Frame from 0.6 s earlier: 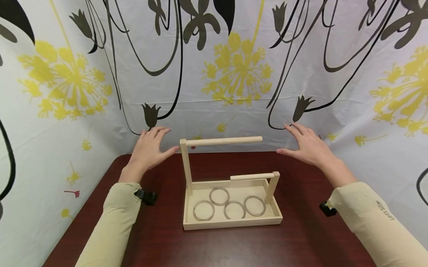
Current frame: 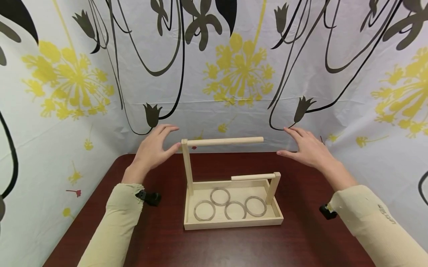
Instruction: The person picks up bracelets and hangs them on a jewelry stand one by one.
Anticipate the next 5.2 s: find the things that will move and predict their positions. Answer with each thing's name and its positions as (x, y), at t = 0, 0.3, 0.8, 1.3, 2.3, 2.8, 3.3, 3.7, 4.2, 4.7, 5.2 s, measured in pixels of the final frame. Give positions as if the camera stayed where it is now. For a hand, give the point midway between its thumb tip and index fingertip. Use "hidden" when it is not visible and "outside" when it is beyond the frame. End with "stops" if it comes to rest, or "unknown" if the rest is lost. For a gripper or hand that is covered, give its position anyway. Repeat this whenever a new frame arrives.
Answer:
left hand: (184, 137) (188, 139) (191, 142) (191, 143) (192, 140) stops
right hand: (284, 140) (284, 140) (283, 143) (282, 145) (266, 150) (249, 159) (232, 168) (223, 176) (216, 186) (211, 195) (211, 197)

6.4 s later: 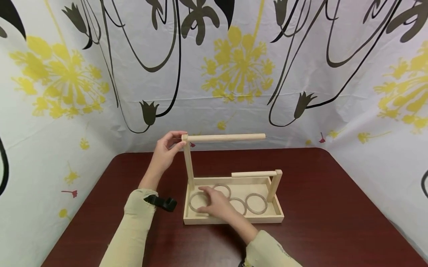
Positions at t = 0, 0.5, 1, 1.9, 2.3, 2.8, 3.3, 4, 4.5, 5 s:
translucent pale pink bracelet: (199, 202) (200, 202) (200, 196) (206, 182) (215, 173) (234, 159) (254, 148) (265, 141) (264, 139) (258, 138)
right hand: (201, 200) (200, 202) (201, 195) (207, 180) (217, 171) (238, 158) (259, 148) (270, 140) (269, 138) (263, 139)

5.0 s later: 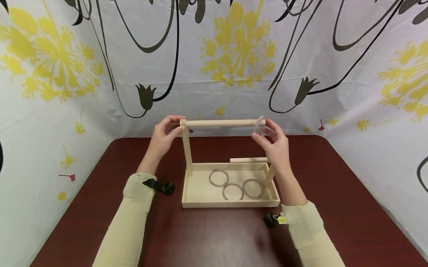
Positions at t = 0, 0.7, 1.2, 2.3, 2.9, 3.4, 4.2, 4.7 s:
translucent pale pink bracelet: (259, 125) (247, 126) (239, 126) (227, 126) stops
right hand: (264, 127) (251, 128) (244, 128) (232, 128) (236, 134) (237, 140) (224, 155) (214, 167)

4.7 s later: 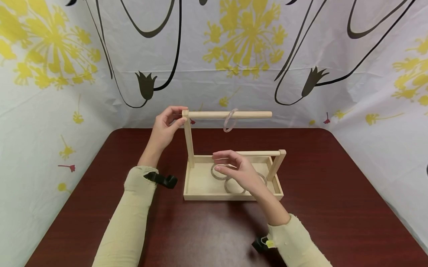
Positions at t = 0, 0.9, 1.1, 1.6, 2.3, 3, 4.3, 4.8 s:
right hand: (218, 162) (222, 164) (225, 162) (230, 160) (228, 163) (224, 170) (223, 178) (219, 174)

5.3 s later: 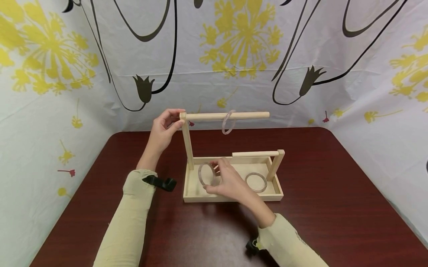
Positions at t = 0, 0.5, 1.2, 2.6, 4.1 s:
translucent pale pink bracelet: (207, 176) (204, 174) (219, 154) (262, 124) (250, 122)
right hand: (211, 177) (208, 174) (223, 155) (266, 123) (256, 122)

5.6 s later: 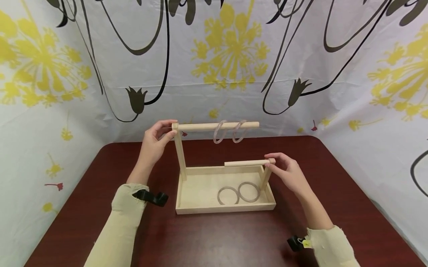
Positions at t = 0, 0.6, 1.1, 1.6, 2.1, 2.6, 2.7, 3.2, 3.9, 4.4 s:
translucent pale pink bracelet: (228, 197) (228, 197) (228, 197) (228, 197) (228, 197) (228, 197) (228, 197) (229, 195) (220, 183) (215, 172)
left hand: (180, 126) (182, 135) (197, 152) (205, 163) (214, 172) (224, 181) (226, 182) (230, 192) (221, 183) (215, 173)

